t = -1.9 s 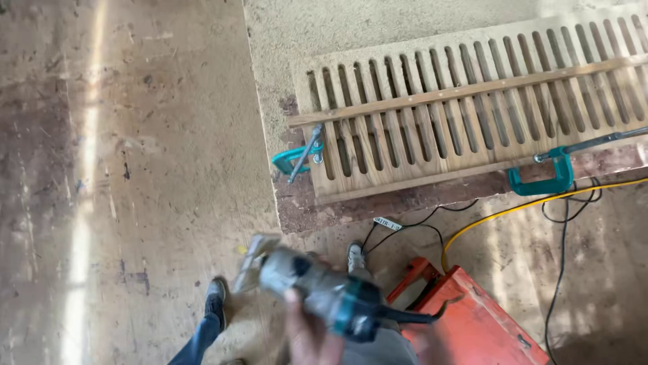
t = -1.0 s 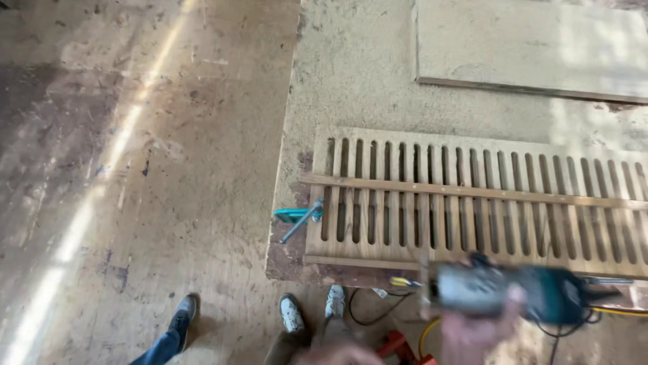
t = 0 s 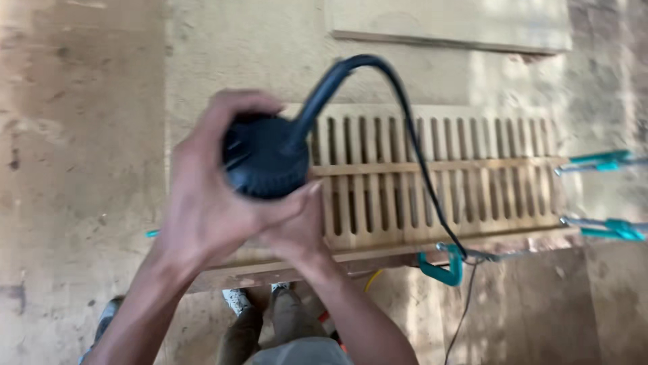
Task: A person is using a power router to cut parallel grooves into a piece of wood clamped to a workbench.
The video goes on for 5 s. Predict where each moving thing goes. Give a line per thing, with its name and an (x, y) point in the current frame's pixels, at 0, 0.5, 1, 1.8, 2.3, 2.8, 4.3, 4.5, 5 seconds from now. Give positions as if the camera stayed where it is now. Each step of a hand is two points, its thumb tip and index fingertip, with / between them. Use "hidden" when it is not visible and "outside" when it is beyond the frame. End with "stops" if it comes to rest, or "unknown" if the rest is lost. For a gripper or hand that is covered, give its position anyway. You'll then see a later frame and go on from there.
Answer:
teal and black corded trim router: (265, 162) (296, 233) (290, 225) (252, 134) (257, 141) (253, 151) (249, 166) (250, 169) (252, 175)
left hand: (313, 199)/(281, 109) (347, 280)/(313, 173) (330, 247)/(300, 187) (243, 48)/(266, 71) (249, 75)/(260, 86) (200, 111)/(215, 115) (241, 226)/(234, 209) (242, 230)/(231, 205) (239, 238)/(228, 204)
right hand: (235, 219)/(261, 162) (450, 286)/(452, 280) (323, 311)/(336, 281) (206, 135)/(238, 120) (221, 144)/(247, 135) (217, 146)/(237, 136) (226, 164)/(243, 149) (225, 170)/(238, 158) (220, 180)/(228, 172)

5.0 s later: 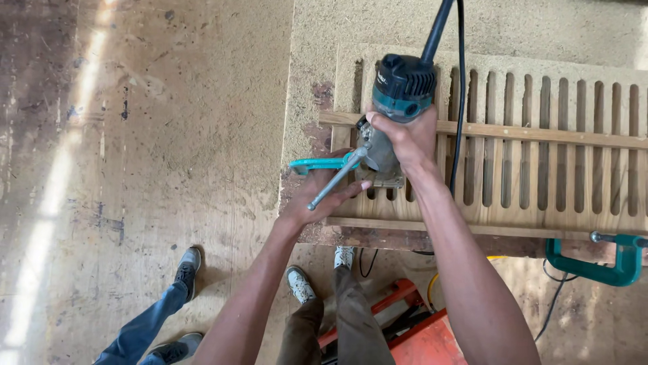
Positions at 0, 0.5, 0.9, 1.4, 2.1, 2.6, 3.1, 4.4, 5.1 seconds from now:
teal and black corded trim router: (397, 114) (398, 132) (404, 153) (405, 161) (406, 161) (408, 155) (406, 148) (396, 143) (397, 144)
left hand: (371, 183)/(354, 148) (361, 198)/(352, 156) (360, 204)/(355, 159) (359, 200)/(357, 158) (363, 201)/(356, 159) (359, 194)/(355, 155) (360, 190)/(357, 154) (370, 174)/(354, 150) (368, 181)/(357, 153)
right hand: (362, 115)/(370, 107) (364, 139)/(367, 126) (371, 160)/(391, 130) (364, 167)/(383, 145) (368, 165)/(385, 149) (368, 160)/(384, 148) (356, 147)/(376, 136) (357, 148)/(373, 135) (365, 153)/(382, 128)

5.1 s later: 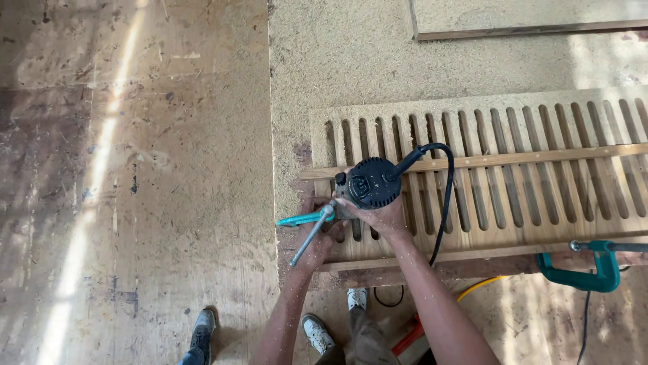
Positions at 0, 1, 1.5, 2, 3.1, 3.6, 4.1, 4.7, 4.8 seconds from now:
teal and black corded trim router: (368, 188) (365, 200) (377, 213) (375, 212) (369, 208) (378, 212) (381, 216) stops
left hand: (349, 223)/(336, 200) (323, 220)/(326, 203) (335, 220)/(335, 206) (334, 219)/(333, 215) (342, 278)/(327, 235) (360, 276)/(336, 214) (358, 279)/(335, 221) stops
right hand: (339, 201)/(349, 178) (345, 219)/(358, 197) (350, 226)/(358, 220) (351, 229)/(356, 205) (342, 226)/(355, 208) (343, 230)/(358, 209) (344, 231)/(363, 198) (351, 234)/(372, 201) (350, 235)/(370, 201)

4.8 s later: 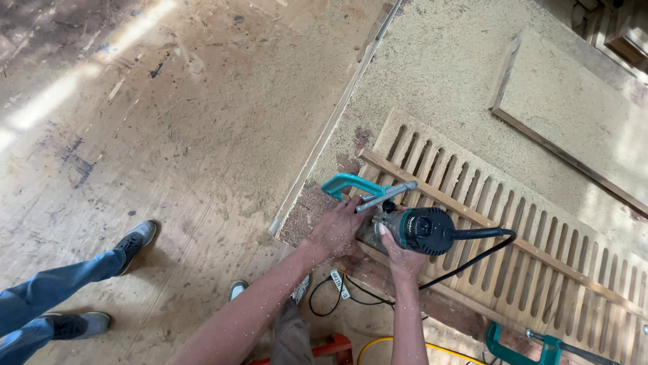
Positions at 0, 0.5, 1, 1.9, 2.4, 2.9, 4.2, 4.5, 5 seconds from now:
teal and black corded trim router: (413, 230) (412, 233) (411, 234) (410, 233) (410, 230) (417, 216) (413, 192) (418, 195) (409, 199)
left hand: (364, 263)/(369, 212) (365, 262)/(369, 212) (362, 259)/(367, 219) (360, 259)/(363, 224) (359, 258)/(363, 224) (361, 257)/(365, 220) (358, 252)/(366, 211) (361, 259)/(374, 207) (375, 277)/(393, 242)
right hand: (374, 227)/(407, 210) (370, 227)/(406, 211) (369, 229)/(401, 210) (366, 227)/(398, 208) (366, 222)/(398, 206) (371, 214)/(403, 203) (379, 194)/(401, 184) (386, 192)/(413, 178) (384, 197)/(416, 182)

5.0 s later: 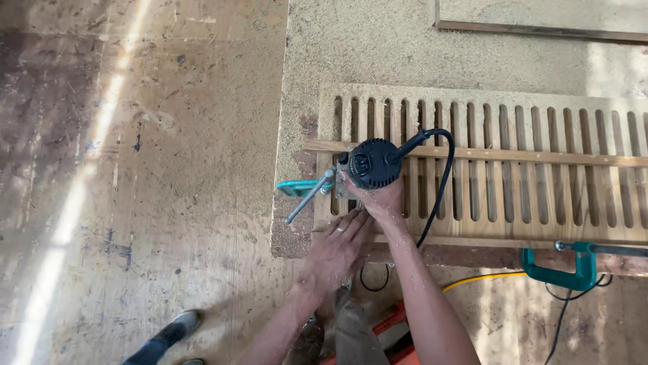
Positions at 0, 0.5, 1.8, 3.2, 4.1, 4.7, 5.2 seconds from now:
teal and black corded trim router: (369, 167) (368, 168) (373, 207) (375, 180) (369, 159) (368, 152) (367, 148)
left hand: (365, 257)/(367, 218) (345, 248)/(336, 224) (352, 247)/(337, 191) (337, 222)/(339, 197) (343, 205)/(332, 196) (345, 204)/(328, 176) (343, 202)/(328, 174)
right hand: (343, 178)/(369, 147) (340, 177)/(359, 154) (336, 208)/(352, 193) (342, 188)/(360, 170) (335, 167)/(352, 151) (339, 156)/(349, 147) (340, 152)/(354, 144)

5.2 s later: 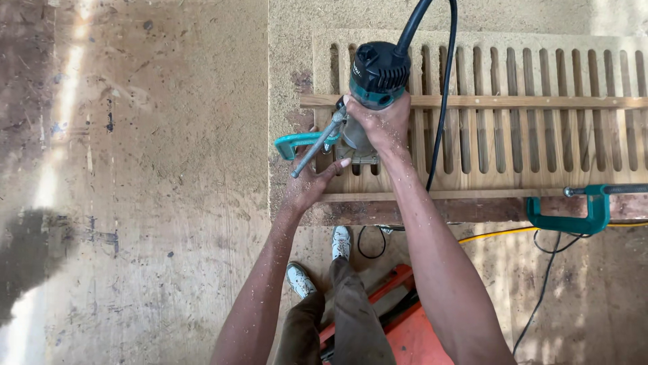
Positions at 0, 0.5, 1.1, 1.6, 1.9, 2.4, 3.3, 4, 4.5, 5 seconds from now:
teal and black corded trim router: (373, 98) (372, 95) (370, 92) (373, 88) (390, 72) (392, 86) (389, 85) (395, 90) (400, 114) (405, 134)
left hand: (349, 160)/(330, 132) (351, 160)/(325, 132) (354, 156)/(325, 133) (355, 153)/(319, 131) (335, 169)/(329, 155) (370, 137)/(368, 133) (375, 145)/(363, 135) (378, 155)/(365, 138) (374, 173)/(359, 141) (366, 175)/(360, 143)
right hand: (344, 104)/(358, 94) (344, 91)/(358, 85) (347, 84)/(359, 83) (342, 73)/(359, 76) (350, 63)/(369, 67) (363, 79)/(381, 86) (355, 72)/(371, 75) (366, 87)/(379, 89) (363, 121)/(378, 102) (363, 138)/(388, 110)

